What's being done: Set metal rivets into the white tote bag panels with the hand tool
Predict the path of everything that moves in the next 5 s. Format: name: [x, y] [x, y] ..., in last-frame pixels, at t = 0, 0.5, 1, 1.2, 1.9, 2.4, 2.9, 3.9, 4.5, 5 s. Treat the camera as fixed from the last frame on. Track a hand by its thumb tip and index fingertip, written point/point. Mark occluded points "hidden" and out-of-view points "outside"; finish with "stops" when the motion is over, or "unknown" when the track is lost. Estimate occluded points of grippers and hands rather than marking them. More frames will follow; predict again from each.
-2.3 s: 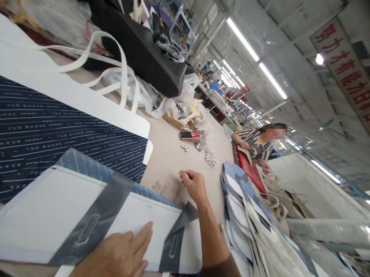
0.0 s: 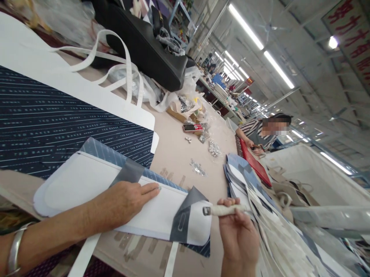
white and navy tote bag panel: [124, 196] [122, 189] [119, 186] [119, 187] [120, 187] [118, 187] [113, 188] [118, 192] hidden outside
cream-handled setting tool: [224, 210] [179, 186] [176, 185] [176, 183] [176, 179] [161, 169] [141, 160] [184, 201] [351, 265] [302, 233]
left hand: [135, 196]/[156, 193] [138, 196]/[159, 192] [137, 202]/[159, 194] [138, 205]/[160, 195] [140, 201]/[159, 194] [143, 202]/[152, 201] [144, 200]/[154, 200] [139, 194]/[145, 199] unknown
right hand: [238, 208]/[238, 202] [199, 174]/[197, 178] [195, 174]/[194, 177] [195, 170]/[194, 172] [192, 169]/[190, 166] [161, 163]/[153, 164] [141, 156]/[135, 158] [167, 201]/[164, 203] [268, 221]/[264, 228] [338, 203]/[330, 207]

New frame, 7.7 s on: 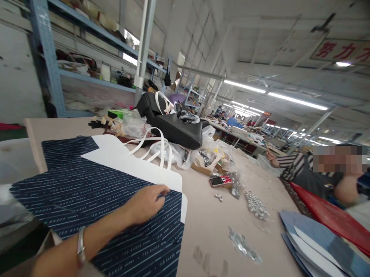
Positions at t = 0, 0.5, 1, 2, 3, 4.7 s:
white and navy tote bag panel: [107, 200] [121, 194] [137, 217] outside outside outside
silver metal rivet: hidden hidden [232, 266] outside outside outside
left hand: [160, 202]/[169, 197] [153, 164]/[151, 161] [164, 180]/[157, 178] outside outside outside

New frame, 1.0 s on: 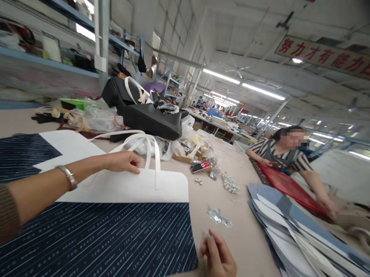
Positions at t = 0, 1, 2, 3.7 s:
white and navy tote bag panel: [110, 215] outside outside outside
silver metal rivet: [207, 236] outside outside outside
left hand: [140, 174]/[133, 172] outside outside outside
right hand: [215, 237]/[213, 233] outside outside outside

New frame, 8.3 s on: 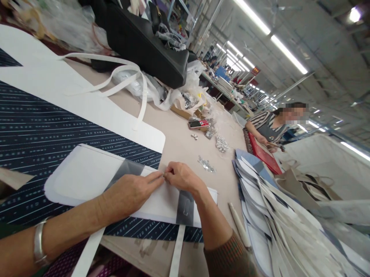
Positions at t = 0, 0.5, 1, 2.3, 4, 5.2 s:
white and navy tote bag panel: [130, 192] [132, 192] [132, 191] [127, 190] [129, 190] [329, 228]
cream-handled setting tool: [239, 225] [243, 222] [246, 221] [180, 168] [156, 159] outside
left hand: [147, 184]/[163, 179] [143, 183]/[162, 180] [143, 185]/[162, 181] [147, 189]/[162, 184] [148, 190]/[158, 187] unknown
right hand: [167, 174]/[166, 176] [228, 201]/[231, 196] [245, 205]/[246, 203] [195, 152]/[191, 170] [154, 146]/[162, 165] [361, 166]/[354, 178]

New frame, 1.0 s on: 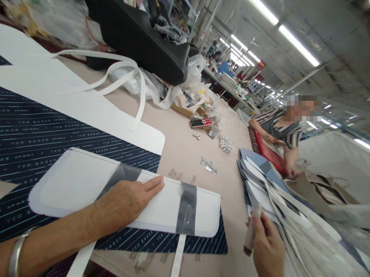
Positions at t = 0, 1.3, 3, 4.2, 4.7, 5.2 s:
white and navy tote bag panel: [127, 199] [121, 197] [121, 197] hidden [331, 188] [318, 213]
cream-handled setting tool: [252, 229] [178, 175] [149, 167] hidden outside [359, 232]
left hand: [139, 191]/[161, 186] [143, 195]/[161, 189] [145, 196]/[156, 193] unknown
right hand: [252, 212]/[252, 209] [195, 156]/[191, 176] [148, 151]/[158, 172] outside outside [325, 215]/[317, 211]

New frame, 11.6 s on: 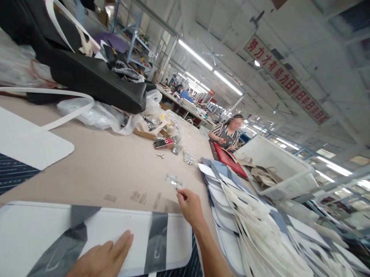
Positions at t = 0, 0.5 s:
right hand: [180, 194]/[175, 194] [172, 183]/[169, 185]

